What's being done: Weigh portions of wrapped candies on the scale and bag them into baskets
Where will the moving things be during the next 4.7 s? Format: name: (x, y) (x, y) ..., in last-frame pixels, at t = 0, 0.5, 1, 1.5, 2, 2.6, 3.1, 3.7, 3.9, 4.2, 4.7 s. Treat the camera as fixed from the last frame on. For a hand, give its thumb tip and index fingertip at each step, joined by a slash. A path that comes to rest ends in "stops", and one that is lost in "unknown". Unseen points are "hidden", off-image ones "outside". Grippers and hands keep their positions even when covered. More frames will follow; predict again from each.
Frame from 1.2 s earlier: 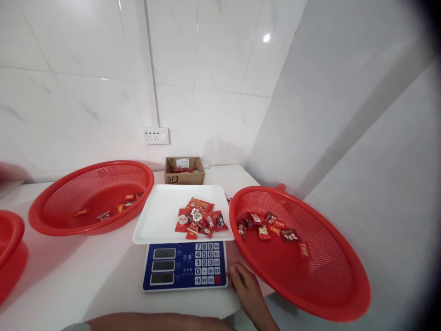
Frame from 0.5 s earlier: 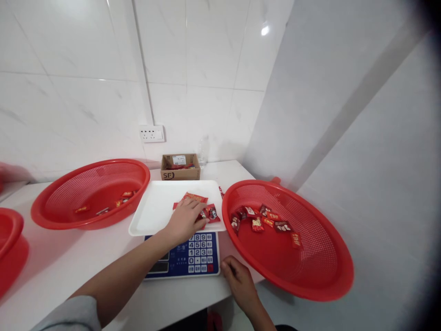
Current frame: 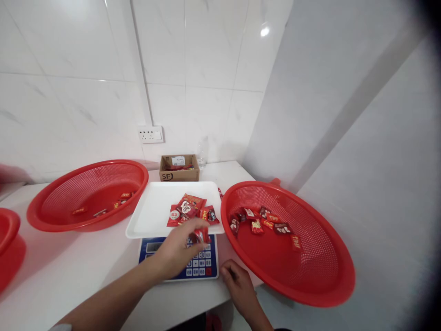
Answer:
dark red candy packet: (187, 208) (187, 208) (191, 211) (181, 197) (230, 271) (242, 270) (239, 271) stops
small red wrapped candy: (199, 236) (229, 276) hidden hidden hidden hidden hidden hidden hidden hidden hidden
left hand: (202, 244)/(208, 229) (221, 291)/(229, 274) (195, 217)/(196, 204) (178, 199)/(182, 188) (221, 256)/(226, 241) (191, 226)/(193, 219) (186, 211)/(191, 209) (212, 229)/(216, 214) (211, 228)/(211, 216) (205, 228)/(203, 220) (204, 221)/(203, 203)
right hand: (221, 266)/(224, 279) (218, 268)/(214, 281) (223, 259)/(229, 276) (224, 258)/(227, 277) (222, 299)/(226, 253) (229, 260)/(226, 259) stops

